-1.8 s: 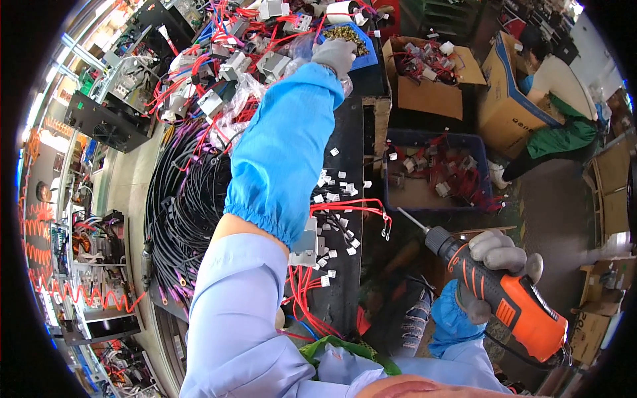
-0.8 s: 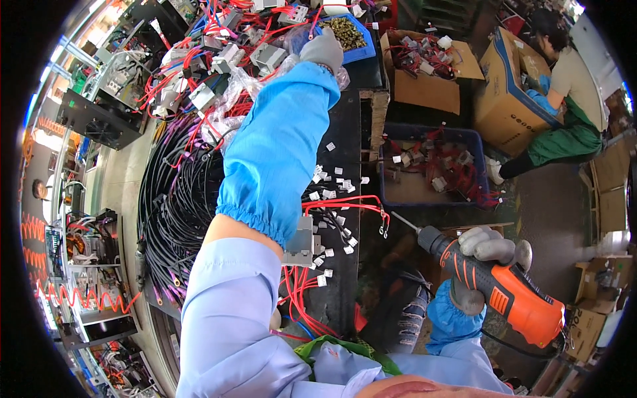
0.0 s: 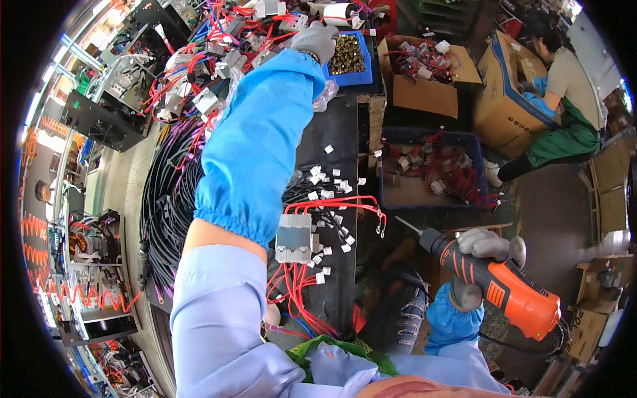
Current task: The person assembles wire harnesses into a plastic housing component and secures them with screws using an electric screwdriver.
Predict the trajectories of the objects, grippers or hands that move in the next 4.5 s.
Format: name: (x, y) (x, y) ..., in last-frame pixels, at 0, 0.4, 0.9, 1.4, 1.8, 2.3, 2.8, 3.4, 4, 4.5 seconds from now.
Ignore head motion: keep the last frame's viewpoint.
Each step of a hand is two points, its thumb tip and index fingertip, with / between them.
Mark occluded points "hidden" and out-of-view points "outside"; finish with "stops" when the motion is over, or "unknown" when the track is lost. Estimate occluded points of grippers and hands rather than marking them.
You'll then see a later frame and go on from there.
orange electric screwdriver: (488, 282) (491, 281) (524, 388) outside outside (490, 364) (504, 332) outside outside outside
short red wire with ring terminals: hidden hidden hidden hidden hidden hidden hidden (124, 154) (185, 256) hidden
small brass screw: hidden hidden hidden (228, 287) (220, 302) (278, 228) (335, 220) (293, 306) (216, 356) (222, 364)
left hand: (333, 41)/(331, 33) (332, 29)/(327, 23) (299, 188)/(334, 182) (206, 264)/(229, 287) (194, 286)/(221, 292) (203, 105)/(210, 103) (245, 100)/(252, 94) (112, 129)/(123, 116) (191, 268)/(180, 249) (228, 289)/(224, 277)

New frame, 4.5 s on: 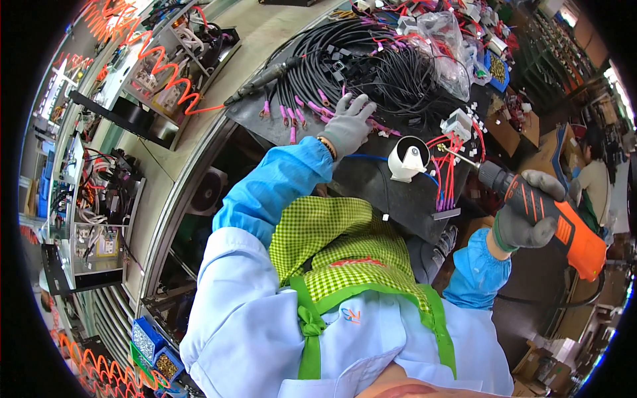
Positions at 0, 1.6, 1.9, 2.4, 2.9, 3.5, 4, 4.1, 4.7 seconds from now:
orange electric screwdriver: (547, 212) (518, 171) (514, 160) (512, 149) (479, 85) (481, 86) (492, 97) (492, 88) (500, 161)
white cylindrical housing: (408, 159) (407, 162) (408, 160) (408, 162) (409, 163) (409, 168) (410, 171) (408, 169) (448, 12)
breaker with red wire harness: (457, 125) (457, 125) (457, 125) (457, 125) (457, 125) (457, 125) (457, 125) (457, 125) (423, 87)
short red wire with ring terminals: hidden (369, 174) (367, 172) (368, 180) (379, 186) (371, 182) (373, 183) (371, 180) (397, 33)
small brass screw: (441, 146) (426, 149) (416, 148) (416, 148) (415, 148) (419, 150) (421, 151) hidden hidden
left hand: (366, 136)/(370, 126) (409, 139)/(413, 133) (410, 140)/(414, 133) (410, 142)/(411, 135) (412, 178)/(416, 134) (406, 182)/(426, 145) (406, 184)/(428, 150) (404, 181)/(426, 145) outside
right hand: (550, 235)/(549, 177) (533, 166)/(528, 151) (527, 156)/(522, 141) (510, 139)/(511, 119) (457, 88)/(453, 82) (469, 87)/(460, 83) (468, 95)/(465, 95) (470, 91)/(464, 88) (508, 153)/(504, 155)

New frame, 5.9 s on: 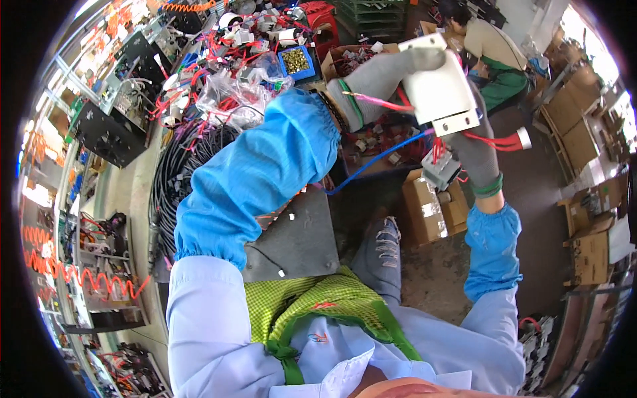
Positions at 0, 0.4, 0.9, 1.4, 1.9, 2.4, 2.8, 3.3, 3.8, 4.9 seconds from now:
white cylindrical housing: (438, 88) (384, 125) (373, 103) hidden hidden hidden hidden hidden hidden hidden
breaker with red wire harness: (441, 169) (424, 180) (376, 115) hidden hidden hidden hidden hidden hidden hidden
white cylindrical housing: hidden hidden hidden hidden hidden hidden hidden hidden (394, 155) (290, 225)
short red wire with ring terminals: (383, 102) (354, 130) hidden hidden hidden hidden hidden hidden hidden hidden
left hand: (435, 57)/(442, 66) (372, 112)/(370, 122) (345, 169)/(346, 150) (341, 170)/(341, 154) (330, 169)/(331, 157) (329, 167)/(328, 159) (329, 169)/(324, 161) (331, 170)/(330, 160) (317, 143)/(316, 133) (300, 245)/(289, 212)
right hand: (438, 133)/(460, 85) (423, 120)/(419, 113) (395, 81)/(396, 85) (396, 118)/(393, 121) (448, 195)/(446, 195) (427, 208)/(428, 208) (443, 196)/(446, 193) (446, 198)/(449, 199) (405, 178)/(413, 174) (372, 191)/(373, 182)

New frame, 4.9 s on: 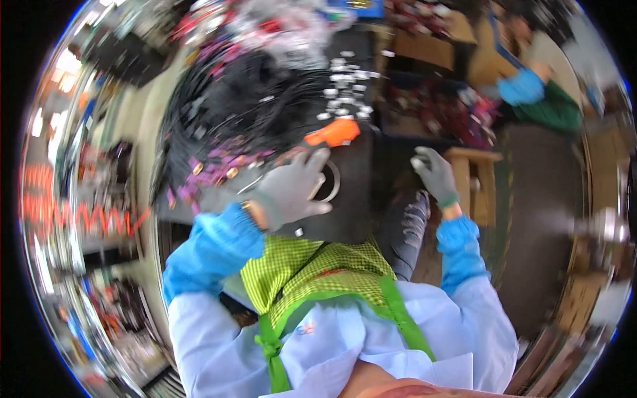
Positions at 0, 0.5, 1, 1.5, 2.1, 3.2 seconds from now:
white cylindrical housing: (320, 181) (304, 191) hidden hidden hidden (291, 184)
left hand: (327, 208)/(322, 165) (295, 231)/(306, 189) unknown
right hand: (415, 162)/(419, 152) (422, 154)/(427, 147) (455, 129)/(463, 131) (467, 121)/(477, 129) (399, 121)/(400, 118) (464, 67)/(453, 79)

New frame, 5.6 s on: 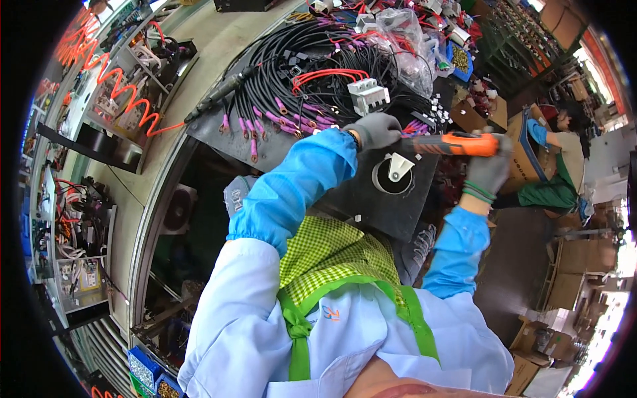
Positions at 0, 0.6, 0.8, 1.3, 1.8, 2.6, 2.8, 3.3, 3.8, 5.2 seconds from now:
orange electric screwdriver: (456, 145) (487, 144) (487, 157) (484, 188) (483, 198) (484, 201) (487, 200) (508, 200) (536, 214) (534, 210)
small brass screw: hidden hidden hidden hidden hidden hidden hidden hidden (423, 105) (479, 123)
left hand: (398, 137)/(397, 133) (426, 72)/(427, 64) (449, 64)/(452, 57) (453, 62)/(455, 59) (456, 60)/(456, 59) (457, 39)/(460, 43) (459, 45)/(462, 49) (498, 80)/(501, 85) (411, 90)/(427, 106) (437, 59)/(439, 61)
right hand: (494, 138)/(494, 137) (500, 146)/(502, 114) (487, 171)/(480, 125) (493, 190)/(481, 147) (481, 192)/(480, 155) (477, 195)/(478, 156) (478, 194)/(484, 154) (506, 191)/(507, 172) (551, 262)/(575, 200) (551, 226)/(568, 196)

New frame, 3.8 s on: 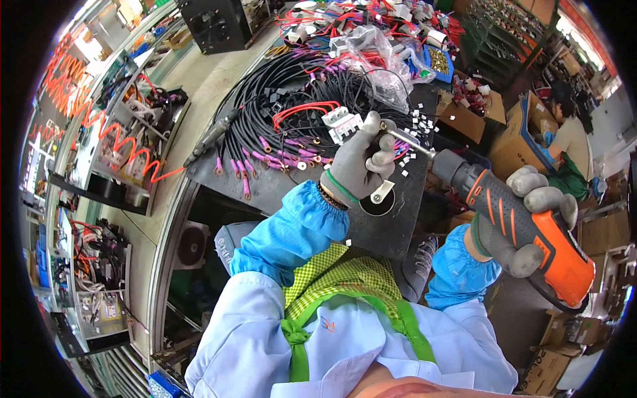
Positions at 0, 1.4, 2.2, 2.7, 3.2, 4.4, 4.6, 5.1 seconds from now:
orange electric screwdriver: (518, 221) (532, 198) (524, 189) (527, 198) (517, 212) (491, 204) (490, 201) (484, 168)
short blue wire with ring terminals: hidden hidden hidden hidden (303, 185) (351, 227) (350, 227) (340, 229)
small brass screw: (385, 126) (453, 130) (458, 141) (449, 150) (411, 170) (385, 195) (384, 196) (381, 199)
left hand: (370, 114)/(389, 127) (411, 69)/(414, 71) (398, 69)/(403, 68) outside (352, 168)/(344, 162) (389, 200)/(386, 190) (387, 201)/(384, 191) (381, 207)/(378, 194)
right hand: (532, 278)/(559, 198) (546, 226)/(563, 187) (534, 206)/(544, 176) (542, 217)/(553, 184) (528, 225)/(542, 174) (506, 209)/(513, 162) (503, 202)/(508, 157) (473, 158)/(479, 127)

